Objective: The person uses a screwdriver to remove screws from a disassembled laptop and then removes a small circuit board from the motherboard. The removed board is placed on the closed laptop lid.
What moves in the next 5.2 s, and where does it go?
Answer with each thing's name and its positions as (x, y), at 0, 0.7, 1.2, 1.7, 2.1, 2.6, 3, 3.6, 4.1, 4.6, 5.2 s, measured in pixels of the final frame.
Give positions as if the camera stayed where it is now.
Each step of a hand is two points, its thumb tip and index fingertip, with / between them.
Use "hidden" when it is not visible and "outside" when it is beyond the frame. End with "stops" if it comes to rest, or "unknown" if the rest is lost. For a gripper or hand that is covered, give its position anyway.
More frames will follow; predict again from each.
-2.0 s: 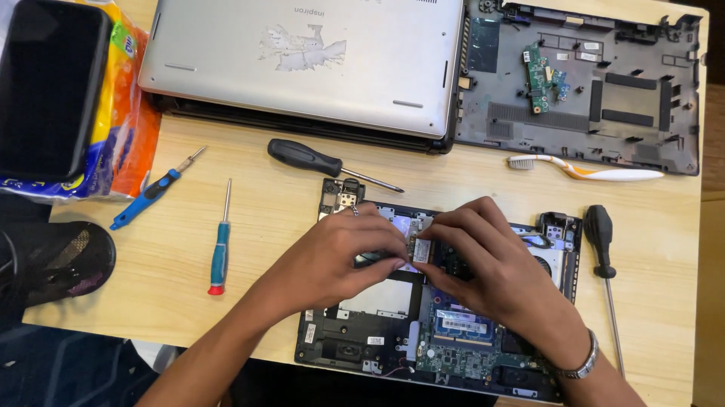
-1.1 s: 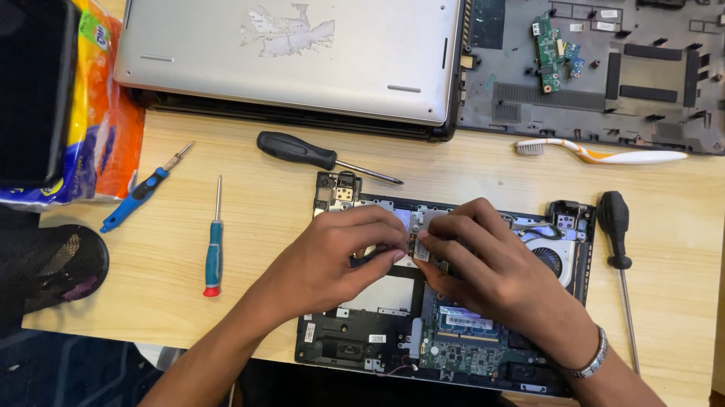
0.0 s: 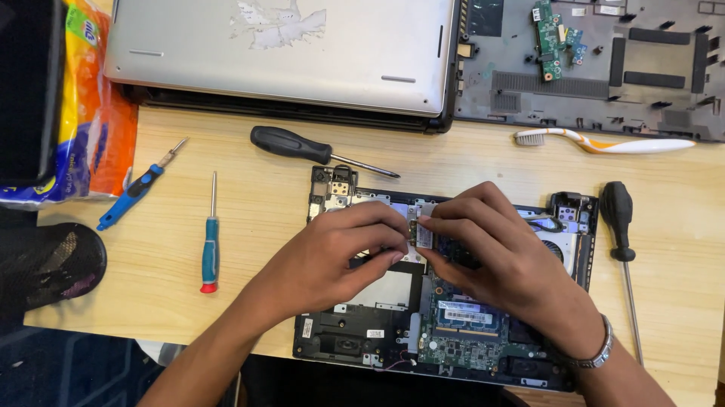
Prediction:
small wireless card with white label: (425, 234) (435, 222) (448, 222) (445, 249) (330, 70) outside outside (323, 0) (341, 31) (335, 37) (336, 55)
left hand: (399, 253)/(403, 252) (395, 245)/(402, 243) (378, 217)/(374, 213) (438, 266)/(447, 254) (337, 72)/(342, 60) outside outside outside (337, 16)/(339, 5) (316, 16)/outside (320, 44)/(330, 23)
right hand: (418, 254)/(427, 223) (424, 241)/(437, 207) (435, 240)/(453, 205) (441, 263)/(444, 234) (445, 253)/(456, 208) (446, 241)/(440, 213) (448, 241)/(440, 216) (450, 242)/(440, 221) (462, 224)/(452, 206) (325, 66)/(356, 25) (342, 78)/(345, 41)

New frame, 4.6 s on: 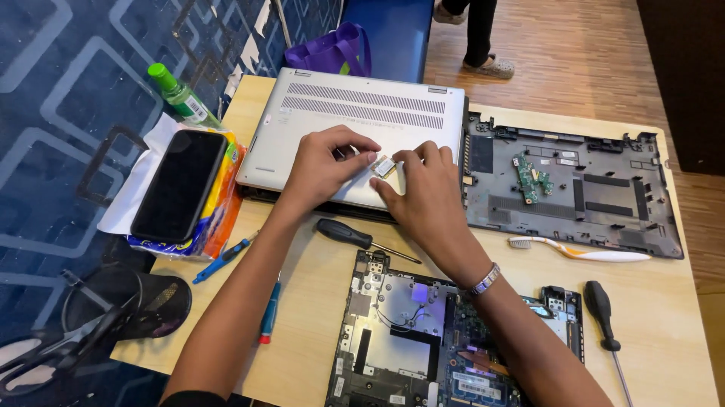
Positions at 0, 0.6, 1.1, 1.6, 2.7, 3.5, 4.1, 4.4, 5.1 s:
left hand: (374, 156)/(379, 145) (375, 170)/(383, 160) (377, 171)/(384, 162) (376, 170)/(384, 160) (377, 173)/(385, 159) (378, 168)/(384, 158) (382, 164)/(385, 158) (376, 167)/(385, 162) (334, 236)/(346, 231)
right hand: (376, 183)/(397, 161) (385, 190)/(389, 169) (385, 188)/(390, 168) (386, 186)/(391, 166) (385, 185)/(391, 167) (388, 186)/(392, 167) (386, 186)/(392, 167) (388, 185)/(393, 166) (389, 176)/(395, 161)

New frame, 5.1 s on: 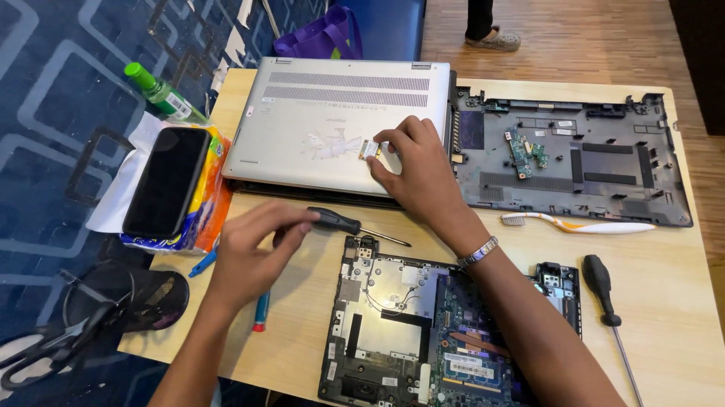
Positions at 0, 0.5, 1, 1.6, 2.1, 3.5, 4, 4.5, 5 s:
left hand: (312, 221)/(322, 215) (300, 314)/(309, 303) (321, 309)/(330, 305) (332, 318)/(340, 312) (335, 313)/(341, 306) (330, 315)/(337, 309) (331, 313)/(338, 309) (330, 310)/(338, 303) (329, 313)/(337, 302)
right hand: (371, 159)/(376, 143) (409, 149)/(406, 127) (522, 371)/(519, 325) (549, 399)/(552, 365) (521, 403)/(543, 343) (558, 384)/(573, 320) (558, 369)/(575, 305) (563, 366)/(564, 319) (565, 362)/(558, 317)

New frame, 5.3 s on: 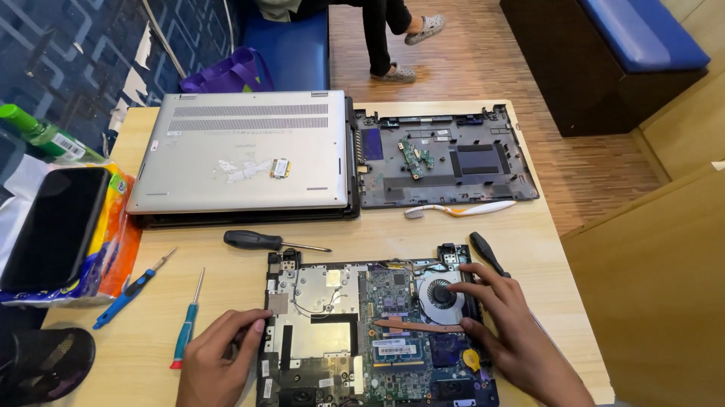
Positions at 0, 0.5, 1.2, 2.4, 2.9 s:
silver laptop cooling fan: (441, 293) (441, 293) (441, 293) (445, 294) (452, 283)
right hand: (462, 318)/(448, 290) (460, 320)/(456, 289) (454, 315)/(446, 268) (454, 288)/(447, 271) (458, 266)/(454, 263)

